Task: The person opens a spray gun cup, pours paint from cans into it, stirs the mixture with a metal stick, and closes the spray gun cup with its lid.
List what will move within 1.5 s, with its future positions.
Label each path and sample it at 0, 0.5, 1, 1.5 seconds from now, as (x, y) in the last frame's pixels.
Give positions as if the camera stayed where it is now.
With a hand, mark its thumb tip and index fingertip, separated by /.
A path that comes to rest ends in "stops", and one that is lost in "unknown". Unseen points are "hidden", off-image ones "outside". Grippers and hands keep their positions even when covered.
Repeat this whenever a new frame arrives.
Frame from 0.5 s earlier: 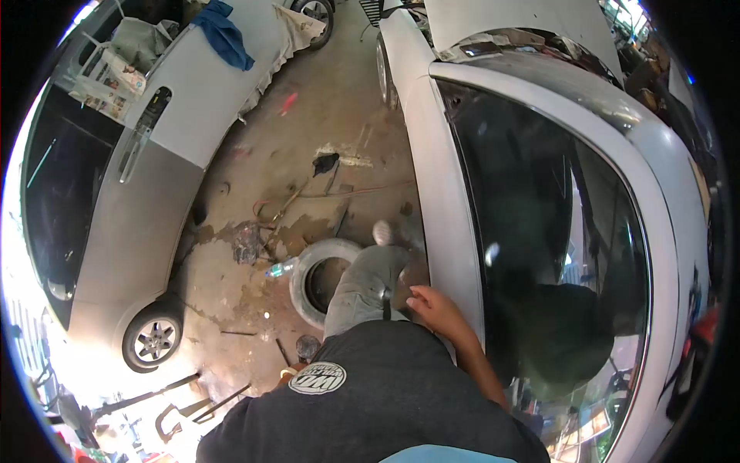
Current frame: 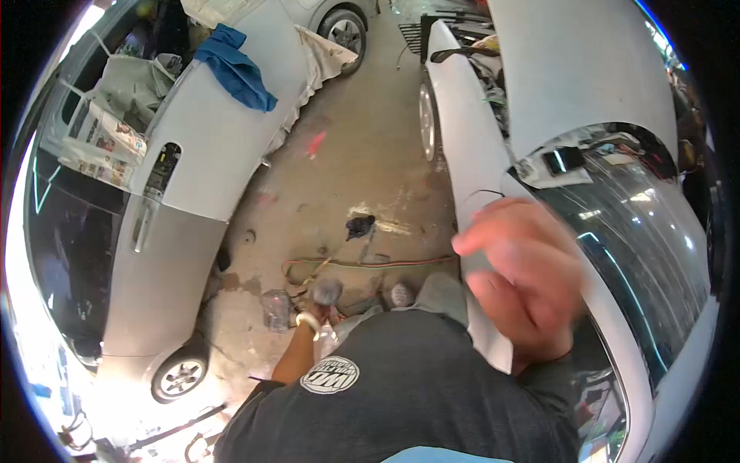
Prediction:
spray gun with cup: (327, 297) (323, 225) (314, 140) (329, 54)
left hand: (326, 306)/(328, 302) (325, 223)/(326, 222) (318, 138)/(320, 138) (330, 54)/(330, 55)
right hand: (463, 267)/(474, 238) outside (359, 33)/(358, 31) (374, 46)/(383, 52)

